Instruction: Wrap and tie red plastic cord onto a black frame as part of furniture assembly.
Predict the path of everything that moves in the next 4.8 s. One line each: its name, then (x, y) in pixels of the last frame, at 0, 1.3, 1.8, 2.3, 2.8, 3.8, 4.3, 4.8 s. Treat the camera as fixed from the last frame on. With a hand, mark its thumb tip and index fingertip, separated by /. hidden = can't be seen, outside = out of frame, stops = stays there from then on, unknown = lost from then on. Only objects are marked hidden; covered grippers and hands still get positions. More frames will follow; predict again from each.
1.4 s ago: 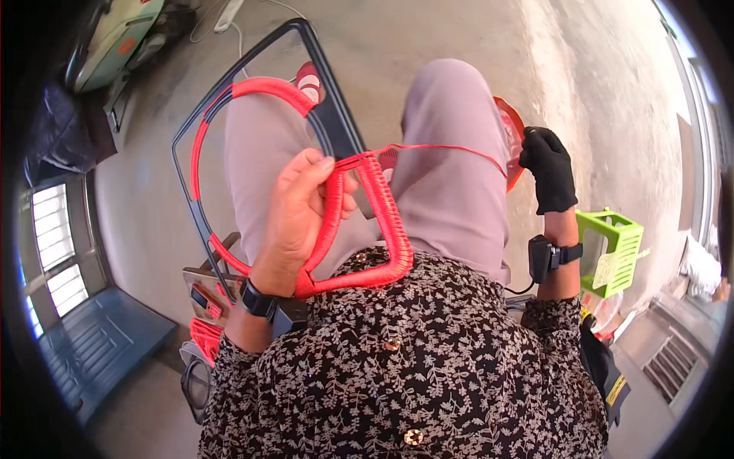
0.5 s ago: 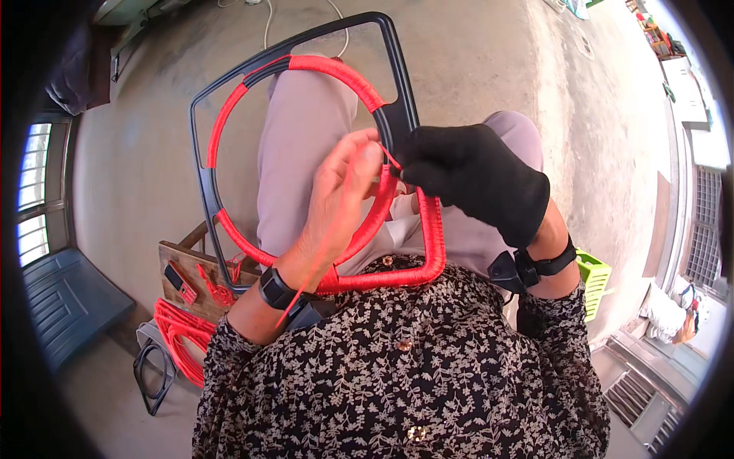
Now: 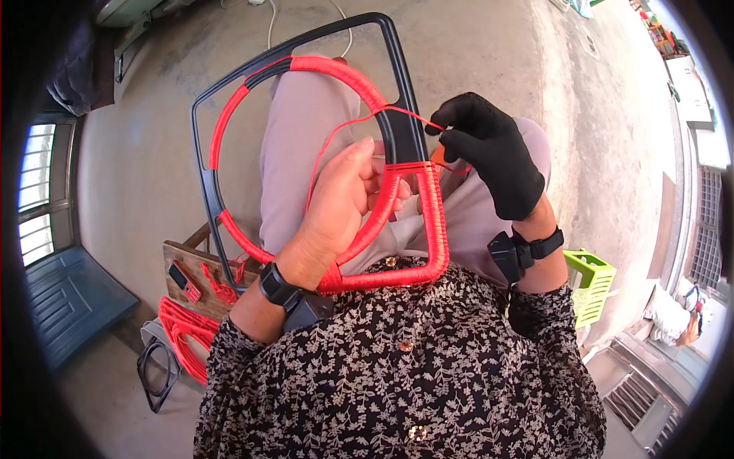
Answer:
black frame partly wrapped in red cord: (403, 135) (384, 128) (392, 131) (400, 146) (396, 145) (393, 136) stops
single red plastic cord: (384, 110) (467, 160) (459, 165) (442, 206) (434, 181) (437, 159) (434, 167) (426, 166)
left hand: (369, 146)/(391, 146) (379, 159)/(383, 151) (372, 155)/(376, 163) (378, 166)/(381, 176) (382, 171)/(383, 179) (377, 170)/(386, 155) stops
right hand: (448, 136)/(440, 122) (543, 167)/(527, 184) (485, 136)/(477, 131) (425, 171)/(431, 183) (439, 195)/(432, 193) (421, 169)/(422, 145) (450, 181)/(452, 137) (428, 190)/(421, 165)

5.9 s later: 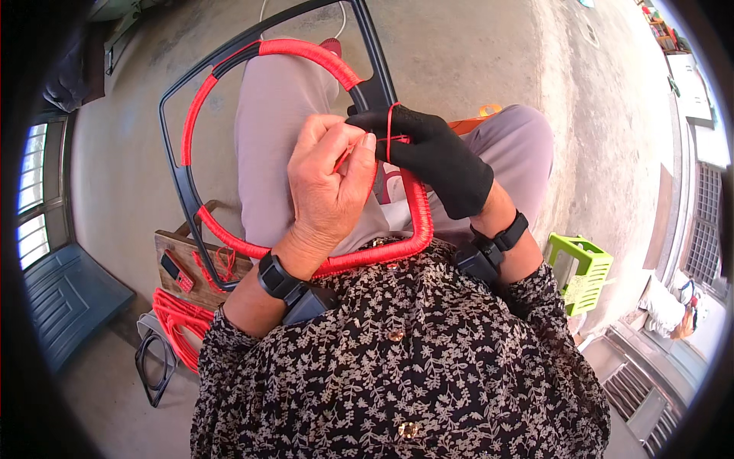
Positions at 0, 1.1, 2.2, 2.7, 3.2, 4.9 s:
black frame partly wrapped in red cord: (375, 99) (385, 117) (385, 107) stops
single red plastic cord: (390, 133) (441, 145) (398, 110) (395, 117) (397, 117) (401, 126)
left hand: (367, 138)/(362, 139) (365, 145)/(370, 150) (379, 139)/(391, 129) (359, 133)/(380, 127) (367, 135)/(381, 125) (390, 140)/(405, 138)
right hand: (377, 143)/(357, 123) (477, 103)/(475, 106) (443, 83)/(430, 76) (411, 139)/(391, 133) (388, 168)/(377, 155) (426, 127)/(421, 131)

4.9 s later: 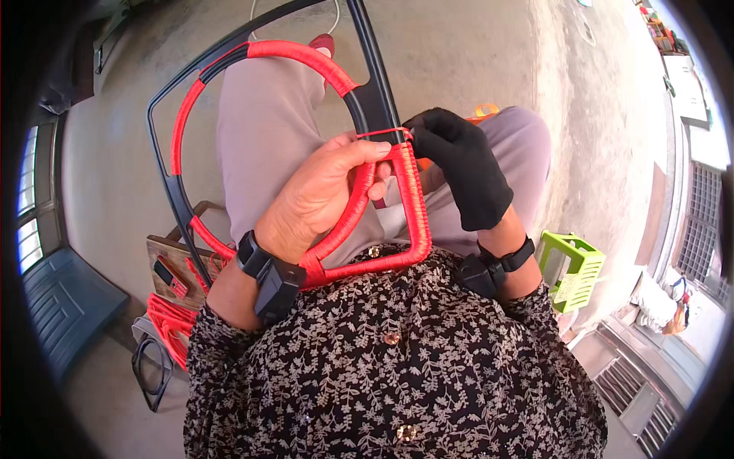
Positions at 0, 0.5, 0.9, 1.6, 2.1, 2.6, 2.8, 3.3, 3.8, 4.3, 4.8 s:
black frame partly wrapped in red cord: (374, 111) (375, 110) (371, 113) (372, 117) (372, 119) (379, 129) (371, 119) (360, 107) stops
single red plastic cord: (392, 131) (394, 129) (406, 139) (398, 144) (386, 146) (395, 161) (410, 158) (408, 146) (406, 143) stops
left hand: (381, 146)/(396, 143) (387, 143)/(395, 146) (389, 145)/(386, 146) (398, 154)/(391, 150) (346, 131)/(357, 144) (363, 153)/(363, 165) (356, 146)/(358, 156) (350, 132)/(358, 143) stops
right hand: (417, 132)/(412, 135) (426, 143)/(418, 128) (446, 144)/(440, 133) (422, 154)/(422, 149) (401, 140)/(398, 147) (405, 155)/(402, 164) (413, 146)/(399, 157) (414, 139)/(406, 134) (393, 154)/(389, 138) (393, 154)/(389, 145) (394, 143)/(388, 144)

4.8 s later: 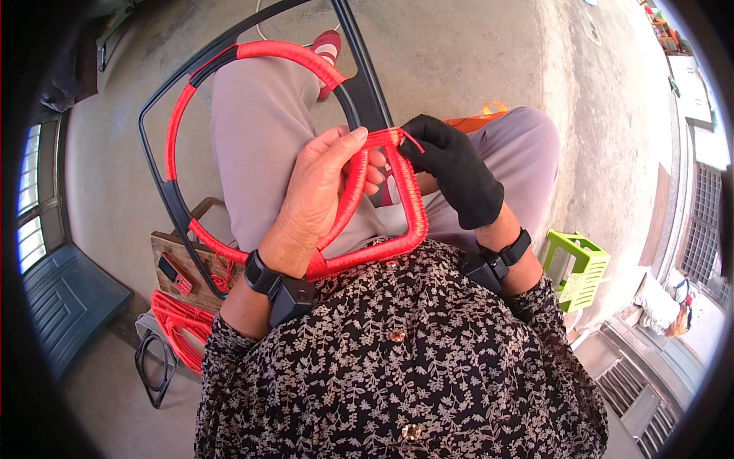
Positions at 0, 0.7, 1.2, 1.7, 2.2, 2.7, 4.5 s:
left hand: (358, 131)/(370, 139) (358, 129)/(368, 141) (358, 128)/(367, 141) (356, 125)/(363, 142) (355, 127)/(364, 140) (354, 127)/(361, 143) (395, 139)/(397, 147)
right hand: (403, 142)/(396, 143) (409, 138)/(397, 142) (408, 133)/(399, 144) (403, 138)/(398, 148) (401, 138)/(396, 148) (402, 140)/(396, 148) (495, 194)/(491, 184)

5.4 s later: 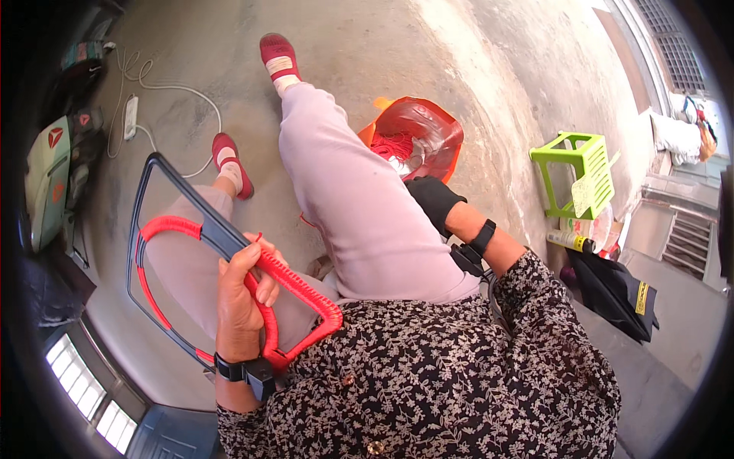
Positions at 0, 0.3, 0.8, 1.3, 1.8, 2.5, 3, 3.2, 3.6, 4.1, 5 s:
black frame partly wrapped in red cord: (225, 239) (209, 238) (199, 277) (208, 296) (211, 293) (216, 311) (223, 312) (221, 309) (200, 277) (212, 255) (216, 271)
single red plastic cord: (258, 238) (249, 252) (236, 276) (250, 298) (255, 295) (260, 313) (269, 317) (269, 314) hidden hidden hidden
tied bundle of red cords: (391, 146) (391, 146) (391, 146) (391, 146) hidden hidden hidden hidden (427, 168) (479, 148) (381, 173)
orange bag with silver lining: (415, 140) (415, 140) (415, 140) (415, 140) (430, 164) (431, 182) (440, 191) (439, 174) (416, 164) stops
left hand: (253, 245)/(264, 246) (237, 248)/(251, 245) (228, 280)/(240, 280) (244, 299)/(256, 300) (249, 298)/(261, 296) (255, 316)/(265, 312) (264, 320)/(272, 316) (264, 316)/(271, 311) (227, 280)/(236, 275) (241, 265)/(247, 262) (246, 277)/(254, 274)
right hand: (405, 206)/(398, 197) (399, 214)/(399, 207) (409, 185)/(409, 176) (403, 178)/(412, 160) (396, 216)/(393, 204) (394, 218)/(390, 216) (406, 223)/(402, 216) (387, 204)/(384, 196) (441, 181)/(446, 163) (504, 140)/(484, 129) (375, 171)/(385, 163)

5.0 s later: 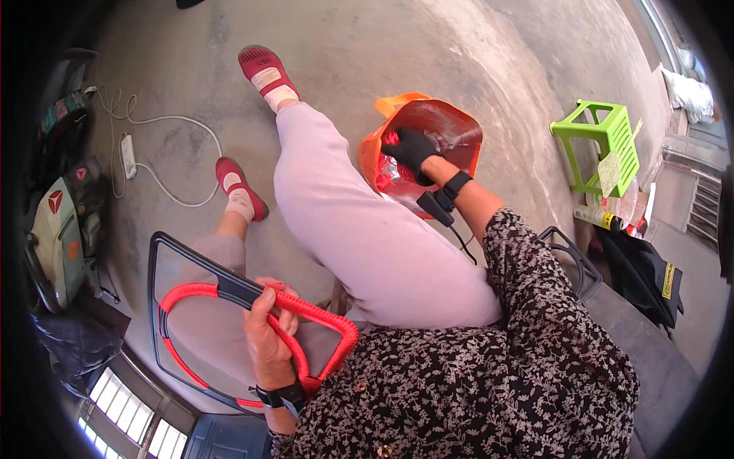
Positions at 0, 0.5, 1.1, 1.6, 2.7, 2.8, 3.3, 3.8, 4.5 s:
black frame partly wrapped in red cord: (239, 290) (250, 311) (255, 322) (249, 313) (248, 310) (246, 309) (242, 272) (270, 234) (270, 234)
single red plastic cord: hidden hidden hidden hidden (299, 303) (298, 301) (291, 253) (330, 228) hidden
tied bundle of red cords: (388, 155) (422, 192) hidden hidden hidden hidden (428, 150) (428, 138) (358, 198)
orange bag with silver lining: (422, 151) (444, 153) (458, 152) (450, 167) (455, 174) (453, 170) (396, 214) stops
left hand: (266, 291)/(274, 284) (285, 313)/(290, 306) (297, 326)/(304, 319) (297, 320)/(303, 310) (288, 311)/(295, 304) (287, 309)/(294, 303) (279, 265)/(286, 255) (296, 225)/(273, 211) (352, 234)/(336, 205)
right hand: (383, 149)/(393, 137) (407, 157)/(407, 147) (407, 171)/(404, 160) (418, 183)/(415, 173) (430, 187)/(426, 178) (432, 189)/(428, 182) (445, 156)/(443, 150) (459, 143)/(453, 132) (383, 214)/(371, 190)

